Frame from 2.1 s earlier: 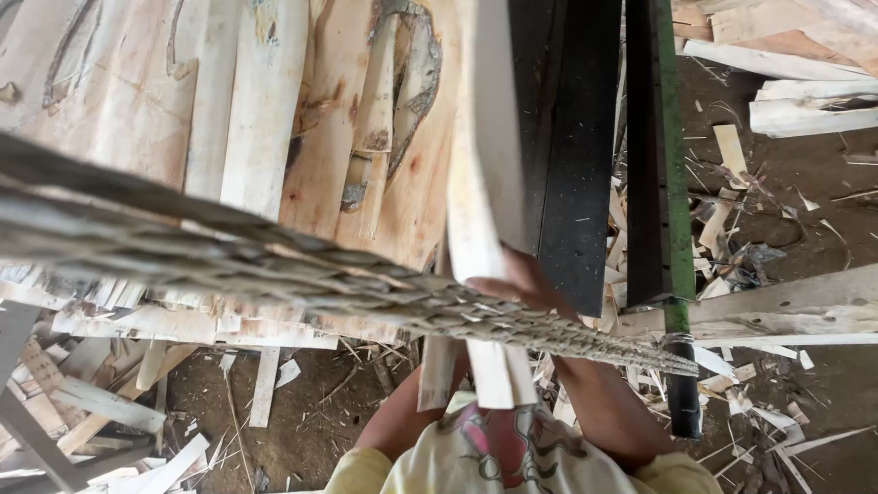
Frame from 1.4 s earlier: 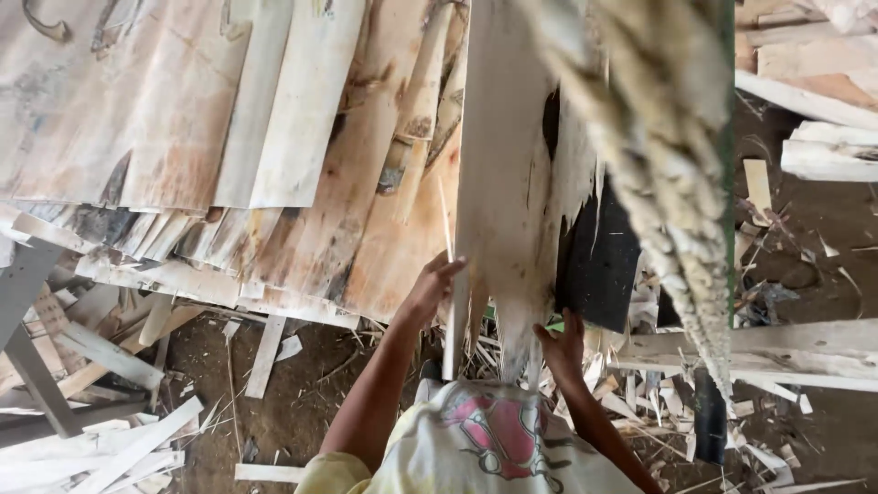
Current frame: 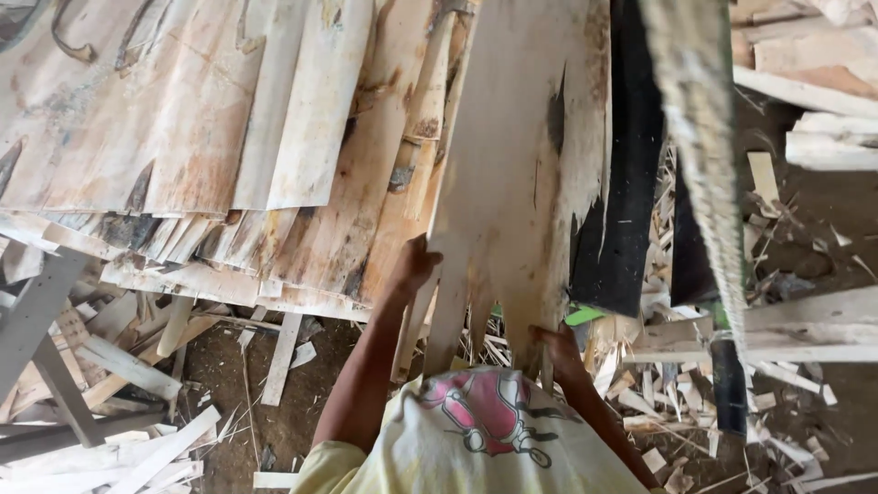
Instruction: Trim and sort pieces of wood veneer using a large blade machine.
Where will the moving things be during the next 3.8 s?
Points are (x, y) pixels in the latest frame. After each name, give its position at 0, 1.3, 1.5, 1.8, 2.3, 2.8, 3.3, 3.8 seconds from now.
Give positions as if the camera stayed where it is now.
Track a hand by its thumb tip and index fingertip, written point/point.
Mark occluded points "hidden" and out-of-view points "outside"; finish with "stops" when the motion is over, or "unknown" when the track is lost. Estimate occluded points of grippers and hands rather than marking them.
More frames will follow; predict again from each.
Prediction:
ragged pale veneer sheet: (521, 165) (477, 144) (438, 159) (424, 167) (440, 152) (357, 148) (279, 138) (315, 159)
left hand: (440, 258)/(442, 241) (388, 194)/(391, 168) (360, 200)/(363, 179) (367, 223)/(367, 192) (377, 209)/(375, 164) (307, 223)/(305, 203) (298, 208)/(310, 209) (296, 210)/(300, 211)
right hand: (533, 329)/(531, 324) (491, 310)/(532, 316) (469, 305)/(504, 298) (466, 301)/(490, 294) (467, 304)/(472, 307) (342, 269)/(371, 249) (228, 247)/(246, 214) (308, 254)/(321, 239)

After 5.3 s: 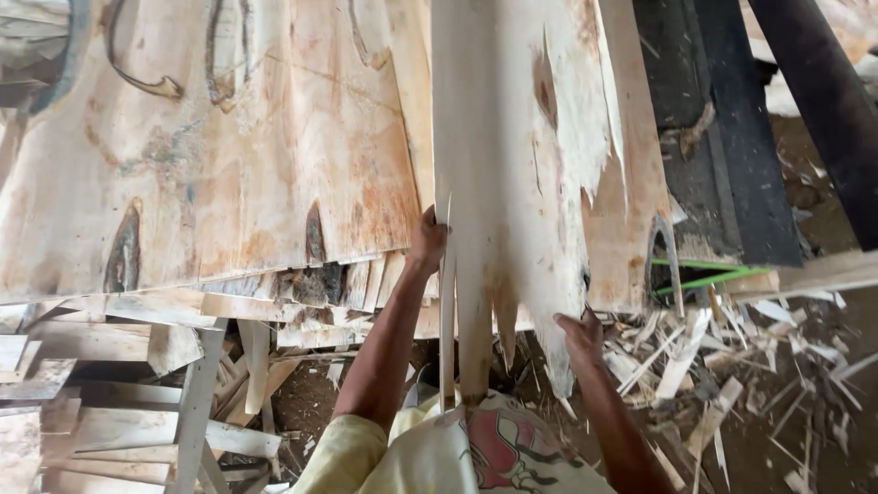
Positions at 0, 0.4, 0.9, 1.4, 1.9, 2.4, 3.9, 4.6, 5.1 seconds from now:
ragged pale veneer sheet: (510, 165) (495, 202) (402, 301) (321, 373) (343, 432) outside outside hidden hidden
left hand: (446, 227)/(455, 212) (412, 269)/(416, 253) (319, 340)/(328, 317) (248, 363)/(259, 339) (245, 402)/(270, 371) (342, 465)/(365, 436) outside (421, 375)/(408, 354) (415, 341)/(414, 328)
right hand: (554, 316)/(588, 311) (535, 364)/(543, 370) (424, 450)/(436, 447) outside/(325, 474) outside outside outside (525, 406)/(529, 387) (562, 346)/(585, 329)

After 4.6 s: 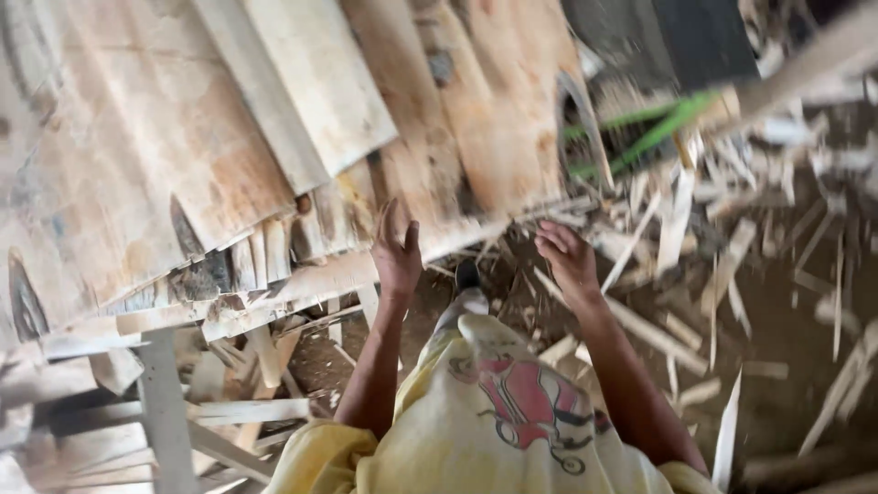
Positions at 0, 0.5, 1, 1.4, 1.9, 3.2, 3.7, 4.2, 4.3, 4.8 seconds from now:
wide veneer sheet with bark-edged holes: (501, 82) (501, 82) (544, 81) (573, 47) (575, 42) (592, 94) (672, 7) (247, 203) (204, 196) (172, 221)
left hand: (416, 221)/(397, 199) (407, 193)/(406, 185) (356, 180)/(360, 181) (467, 221)/(433, 199) (480, 213)/(468, 189) (560, 175)/(516, 163) (648, 94)/(659, 72) (343, 205)/(351, 178) (317, 226)/(324, 200) (394, 281)/(364, 281)
right hand: (538, 242)/(541, 226) (577, 183)/(602, 159) (575, 159)/(598, 133) (592, 123)/(598, 123) (606, 95)/(608, 89) outside outside (9, 205)/outside (152, 213)/(107, 145) (484, 156)/(492, 134)

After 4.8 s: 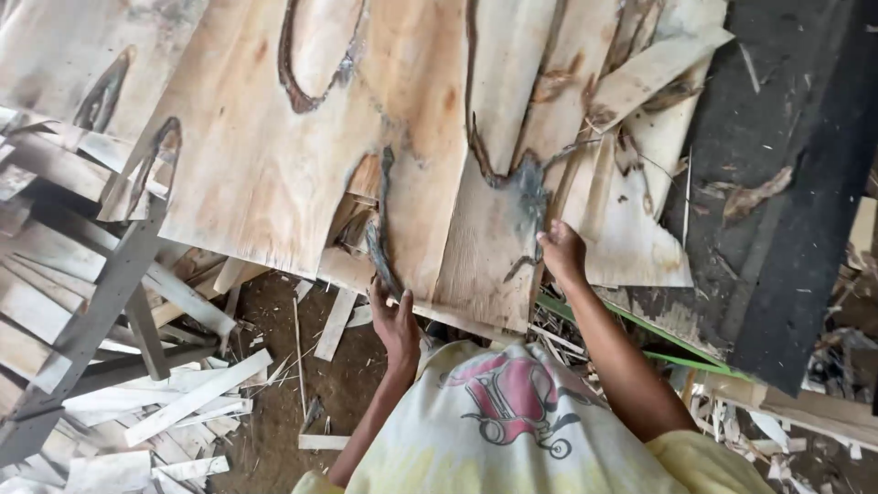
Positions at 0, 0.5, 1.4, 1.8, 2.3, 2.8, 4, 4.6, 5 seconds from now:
wide veneer sheet with bark-edged holes: (322, 130) (322, 147) (312, 103) (314, 100) (297, 102) (304, 91) (410, 175) (421, 195) (411, 202)
left hand: (408, 296)/(379, 281) (413, 310)/(428, 311) (389, 258)/(402, 255) (391, 244)/(397, 240) (365, 223)/(367, 222) (436, 254)/(448, 256) (309, 200)/(253, 188) (301, 190)/(298, 190) (294, 192)/(296, 184)
right hand: (538, 237)/(553, 223) (510, 237)/(515, 227) (503, 235)/(512, 240) (498, 233)/(499, 234) (519, 248)/(532, 237) (511, 224)/(512, 217) (526, 290)/(558, 257) (546, 290)/(594, 273) (550, 295)/(569, 284)

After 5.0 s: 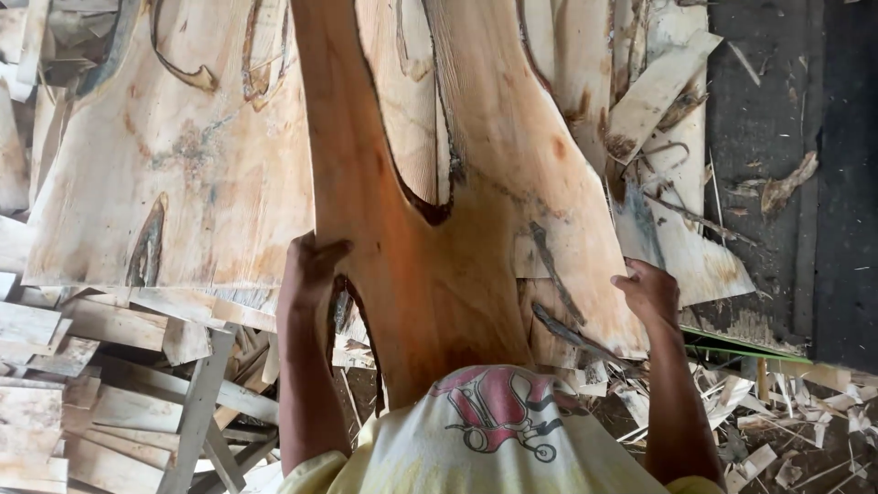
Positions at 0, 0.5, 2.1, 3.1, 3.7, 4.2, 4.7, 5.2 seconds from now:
wide veneer sheet with bark-edged holes: (460, 226) (468, 223) (202, 188) (266, 175) stops
narrow pale veneer strip: (601, 90) (601, 90) (601, 90) (592, 86) (586, 86) (704, 53) (810, 80) (721, 146)
left hand: (347, 247)/(346, 239) (355, 231)/(355, 225) (154, 207)/(124, 176) (486, 272)/(480, 226) (517, 227)/(495, 190) (501, 227)/(478, 192) (497, 233)/(472, 197) (480, 238)/(457, 200)
right hand: (613, 279)/(629, 263) (624, 290)/(638, 280) (423, 249)/(426, 212) (604, 199)/(605, 182) (595, 208)/(608, 198) (785, 167)/(775, 148) (780, 270)/(779, 267) (669, 298)/(667, 294)

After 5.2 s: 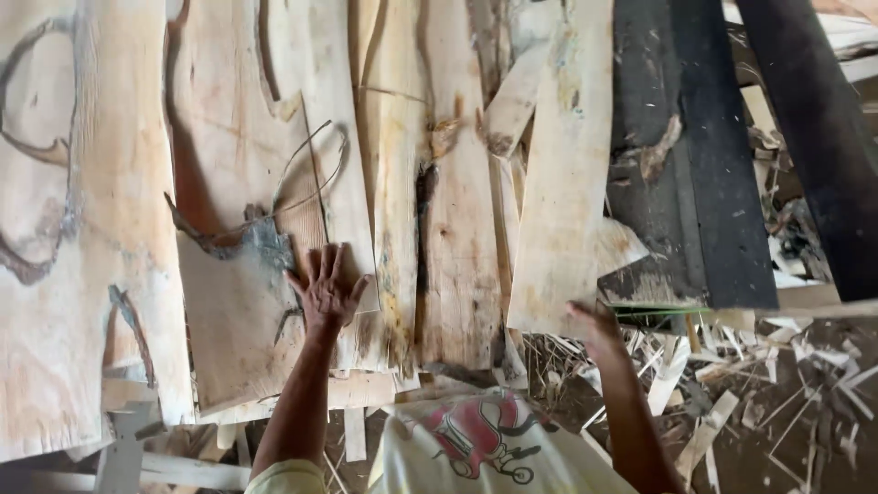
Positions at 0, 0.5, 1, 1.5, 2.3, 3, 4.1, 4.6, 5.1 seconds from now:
narrow pale veneer strip: (565, 158) (568, 197) (654, 207) (651, 225) (717, 198) (771, 235) (723, 208) (727, 201) (719, 207)
green blade lever with black handle: (816, 130) (816, 130) (816, 130) (816, 130) (804, 156) (835, 159) (817, 170) (798, 181) (788, 191)
left hand: (370, 273)/(341, 239) (381, 262)/(359, 235) (590, 342)/(588, 328) (583, 339)/(590, 339) (648, 321)/(635, 312) (684, 379)/(675, 371) (644, 339)/(651, 329) (682, 299)/(649, 285) (675, 303)/(656, 293)
right hand: (566, 303)/(569, 297) (565, 347)/(570, 334) (613, 379)/(610, 369) (638, 381)/(622, 364) outside/(876, 388) outside outside outside (873, 406)/(869, 367)

